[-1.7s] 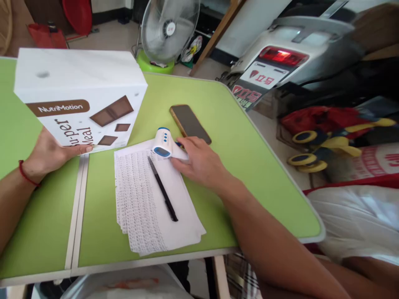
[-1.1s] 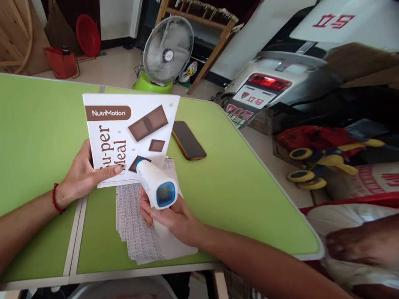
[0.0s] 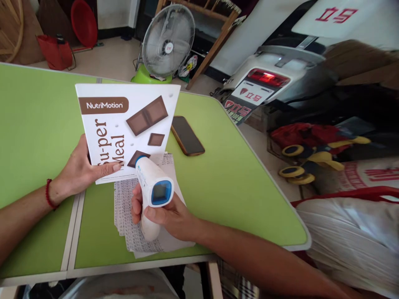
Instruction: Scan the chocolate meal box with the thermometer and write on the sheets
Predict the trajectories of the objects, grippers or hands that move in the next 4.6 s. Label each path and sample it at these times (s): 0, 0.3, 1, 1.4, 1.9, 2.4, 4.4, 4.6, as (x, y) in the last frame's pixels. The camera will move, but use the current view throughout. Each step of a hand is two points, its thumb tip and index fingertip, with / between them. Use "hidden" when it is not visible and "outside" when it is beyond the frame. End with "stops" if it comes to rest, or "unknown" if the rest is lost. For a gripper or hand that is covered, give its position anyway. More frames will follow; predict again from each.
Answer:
white NutriMotion chocolate meal box: (125, 130) (124, 129) (124, 130) (124, 130) (109, 114) (95, 105) (99, 113) (99, 113)
white and blue infrared thermometer: (153, 188) (154, 188) (153, 189) (154, 188) (180, 161) (176, 157) (179, 161) (179, 161)
black pen: (161, 195) (161, 195) (161, 195) (161, 195) (161, 195) (161, 195) (194, 195) (186, 195)
left hand: (124, 168)/(111, 139) (122, 167)/(107, 140) (124, 167)/(109, 141) (123, 167)/(108, 142) (116, 158)/(99, 135) (104, 148)/(87, 116) unknown
right hand: (142, 213)/(138, 212) (142, 210)/(138, 212) (140, 214)/(140, 212) (142, 214)/(140, 214) (167, 184)/(170, 167) (177, 167)/(175, 157) (166, 181)/(155, 177) (157, 185)/(155, 181)

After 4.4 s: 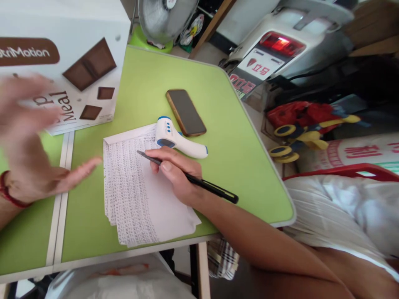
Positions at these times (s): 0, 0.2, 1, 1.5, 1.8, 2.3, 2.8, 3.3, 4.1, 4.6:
black pen: (190, 178) (180, 178) (179, 170) (188, 165) (185, 167) (183, 169) (184, 168) (184, 169) stops
right hand: (159, 163)/(146, 159) (148, 168)/(146, 164) (145, 166)/(145, 167) (149, 164)/(153, 167) (147, 166)/(151, 170) (145, 167)/(150, 172) (147, 165)/(151, 170) (148, 166)/(152, 171) stops

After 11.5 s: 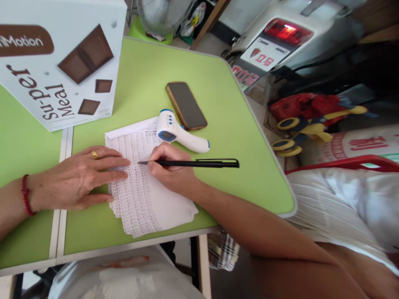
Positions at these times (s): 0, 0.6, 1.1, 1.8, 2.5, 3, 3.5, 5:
white NutriMotion chocolate meal box: (62, 64) (62, 64) (35, 46) (45, 42) (105, 94) (104, 92) (105, 92) (109, 95)
white and blue infrared thermometer: (176, 132) (176, 132) (171, 127) (170, 124) (146, 161) (143, 162) (145, 164) (148, 164)
black pen: (188, 164) (162, 168) (156, 168) (156, 168) hidden hidden hidden hidden
left hand: (113, 194)/(127, 179) (92, 150)/(88, 102) (68, 114)/(43, 72) (80, 123)/(63, 94) (102, 146)/(81, 113) (101, 147)/(84, 116) stops
right hand: (150, 161)/(155, 166) (157, 152)/(142, 147) (177, 146)/(171, 117) (172, 139)/(175, 124) (133, 191)/(132, 177) (127, 191)/(129, 178) (127, 192)/(129, 183) (132, 193)/(130, 191)

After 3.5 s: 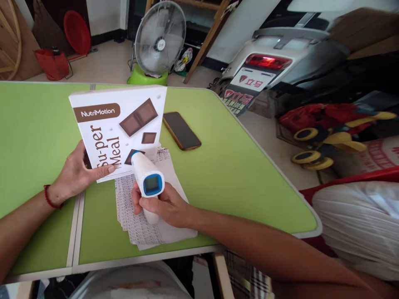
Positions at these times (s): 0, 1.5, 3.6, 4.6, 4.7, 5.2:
white NutriMotion chocolate meal box: (119, 132) (121, 133) (95, 115) stops
white and blue infrared thermometer: (148, 180) (149, 180) (175, 157) stops
black pen: hidden hidden (167, 183) (189, 181) (186, 182) (184, 182)
left hand: (116, 168)/(104, 147) (117, 169)/(104, 147) (111, 172)/(104, 152) (128, 205)/(135, 189) stops
right hand: (136, 202)/(137, 196) (139, 201)/(139, 202) (165, 176)/(150, 170) (153, 178)/(156, 180) stops

